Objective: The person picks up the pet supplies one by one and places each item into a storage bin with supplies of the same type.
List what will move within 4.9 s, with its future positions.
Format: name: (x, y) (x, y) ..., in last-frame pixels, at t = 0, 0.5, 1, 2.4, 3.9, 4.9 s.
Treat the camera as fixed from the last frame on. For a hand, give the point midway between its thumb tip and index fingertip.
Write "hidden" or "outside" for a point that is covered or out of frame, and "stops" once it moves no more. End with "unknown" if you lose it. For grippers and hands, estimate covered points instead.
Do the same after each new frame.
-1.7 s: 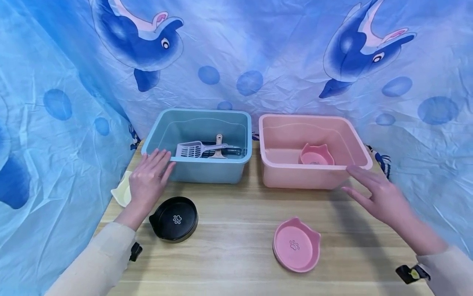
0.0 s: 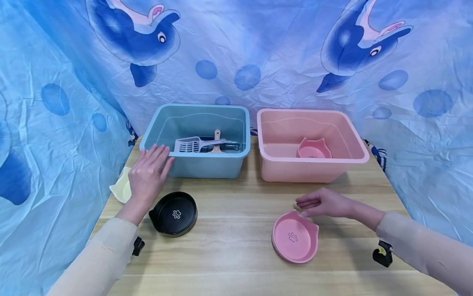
pink cat-ear pet bowl: (295, 237) (295, 237) (295, 237) (291, 234) (309, 164) (299, 141)
right hand: (296, 210) (289, 216) (288, 218) (285, 216) (299, 140) (291, 125)

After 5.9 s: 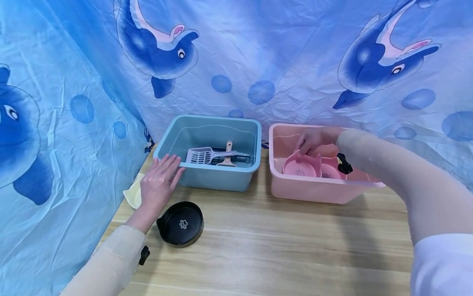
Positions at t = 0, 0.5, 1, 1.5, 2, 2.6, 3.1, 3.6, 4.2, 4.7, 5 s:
left hand: (176, 164) (176, 164) (176, 164) (177, 164) (176, 165) (166, 155) (155, 164) (163, 189) (175, 202) stops

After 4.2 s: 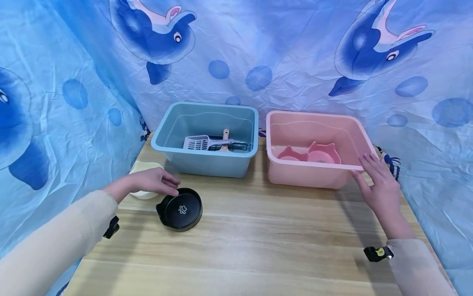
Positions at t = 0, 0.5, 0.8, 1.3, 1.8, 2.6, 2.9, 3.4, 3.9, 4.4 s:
black cat-ear pet bowl: (180, 209) (180, 209) (180, 208) (180, 209) (181, 211) (177, 207) (182, 195) (230, 155) (286, 134) (298, 137)
left hand: (173, 189) (173, 192) (173, 193) (171, 195) (170, 196) (168, 190) (174, 173) (221, 134) (275, 112) (288, 119)

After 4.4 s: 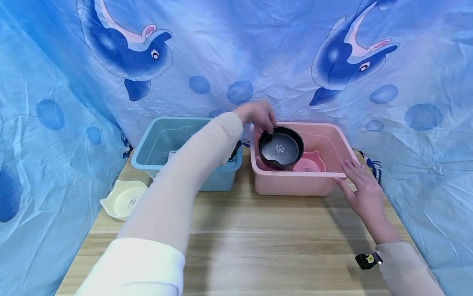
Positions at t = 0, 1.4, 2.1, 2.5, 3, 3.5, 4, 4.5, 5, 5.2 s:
black cat-ear pet bowl: (280, 148) (281, 165) (276, 165) stops
left hand: (270, 130) (273, 151) (272, 153) (275, 145) (258, 129) (194, 133) (133, 143) (108, 159) (119, 175) (119, 178)

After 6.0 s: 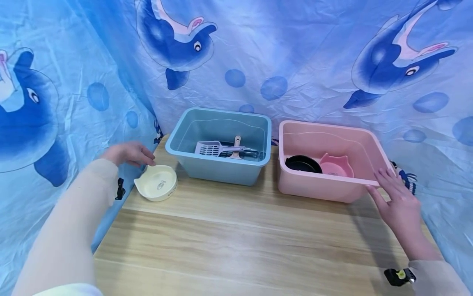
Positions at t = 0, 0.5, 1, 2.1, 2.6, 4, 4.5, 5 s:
cream cat-ear pet bowl: (157, 183) (158, 184) (160, 188) (169, 189) (162, 187) (188, 133) (256, 131) (306, 133)
left hand: (148, 162) (151, 168) (152, 174) (155, 178) (149, 176) (178, 114) (246, 110) (296, 112)

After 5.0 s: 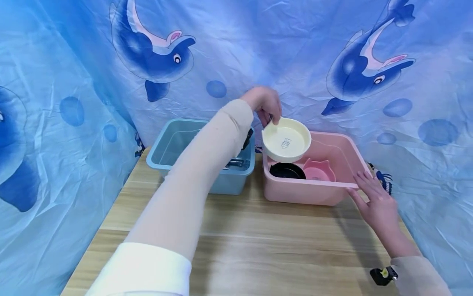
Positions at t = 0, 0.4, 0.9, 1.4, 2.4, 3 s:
cream cat-ear pet bowl: (286, 140) (293, 153) (294, 164) (291, 167) stops
left hand: (276, 120) (283, 135) (285, 148) (282, 153) (287, 147) unknown

